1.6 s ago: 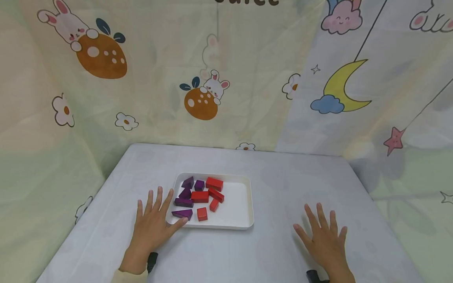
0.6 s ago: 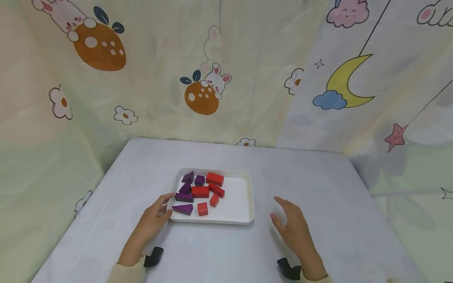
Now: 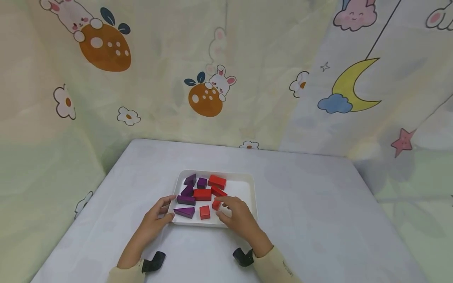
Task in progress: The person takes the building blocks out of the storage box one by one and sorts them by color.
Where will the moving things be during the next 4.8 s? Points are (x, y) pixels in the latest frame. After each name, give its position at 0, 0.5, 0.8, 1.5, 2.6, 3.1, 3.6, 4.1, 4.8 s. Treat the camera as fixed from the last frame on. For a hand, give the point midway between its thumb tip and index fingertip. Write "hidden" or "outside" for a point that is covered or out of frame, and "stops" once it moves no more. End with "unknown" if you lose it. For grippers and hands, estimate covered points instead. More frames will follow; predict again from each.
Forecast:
red cube block: (205, 212) (205, 212) (207, 212) (257, 186) (263, 185) stops
small narrow red block: (216, 204) (216, 204) (216, 204) (216, 204) (216, 204) (216, 204) (215, 203) (226, 199) (271, 181)
right hand: (217, 209) (204, 214) (209, 212) (260, 185) (256, 184) (223, 195) (216, 203) (227, 198) (273, 181)

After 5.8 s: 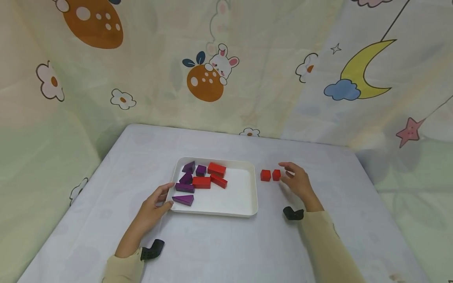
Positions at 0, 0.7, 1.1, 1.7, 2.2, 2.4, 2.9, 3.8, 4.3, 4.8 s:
long thin red block: (219, 181) (219, 181) (218, 180) (226, 178) (254, 175) (267, 173) (292, 171) (290, 176) stops
right hand: (282, 171) (238, 178) (225, 183) (233, 179) (262, 176) (275, 173) (301, 171) (296, 171) (261, 171) (231, 177)

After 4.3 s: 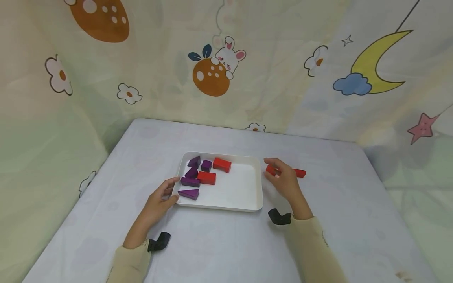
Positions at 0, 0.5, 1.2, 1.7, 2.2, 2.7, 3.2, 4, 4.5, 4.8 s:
thick red rectangular block: (207, 178) (207, 178) (207, 178) (216, 181) (245, 173) (288, 170) (315, 169) (316, 174) stops
right hand: (267, 167) (236, 172) (213, 179) (222, 180) (252, 174) (295, 171) (323, 170) (325, 175) (306, 161) (285, 157)

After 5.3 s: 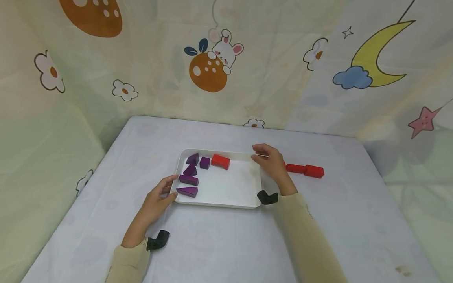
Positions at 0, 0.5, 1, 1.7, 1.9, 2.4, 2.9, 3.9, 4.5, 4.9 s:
red arch block: (221, 161) (221, 161) (223, 160) (264, 159) (280, 159) (319, 161) (338, 168) (333, 173) stops
right hand: (254, 152) (231, 159) (229, 161) (272, 158) (288, 159) (328, 162) (347, 168) (324, 165) (273, 167) (238, 173)

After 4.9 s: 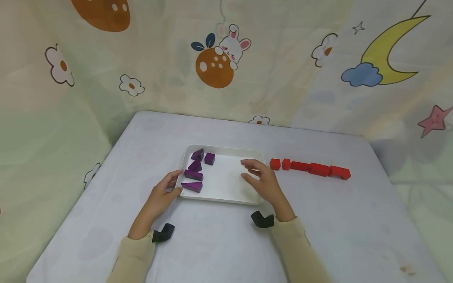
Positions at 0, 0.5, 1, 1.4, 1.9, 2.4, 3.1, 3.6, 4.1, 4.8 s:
purple wedge block: (193, 186) (193, 186) (193, 186) (214, 179) (264, 172) (279, 175) stops
right hand: (243, 170) (207, 183) (199, 188) (221, 181) (272, 172) (287, 175) (282, 171) (246, 172) (209, 178) (202, 180)

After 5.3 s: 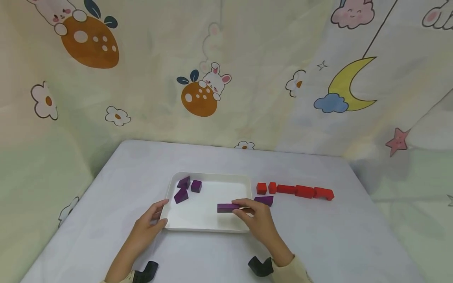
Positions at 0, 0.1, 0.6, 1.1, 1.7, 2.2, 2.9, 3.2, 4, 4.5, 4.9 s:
long purple rectangular block: (228, 208) (241, 209) (286, 207) (286, 202) stops
purple cube block: (196, 186) (196, 186) (196, 186) (196, 186) (196, 186) (196, 186) (203, 186) (222, 186) (299, 197) (302, 202) (301, 203)
right hand: (234, 208) (247, 210) (294, 209) (294, 203) (263, 184) (206, 185) (203, 186) (223, 186) (301, 197) (307, 203) (300, 195)

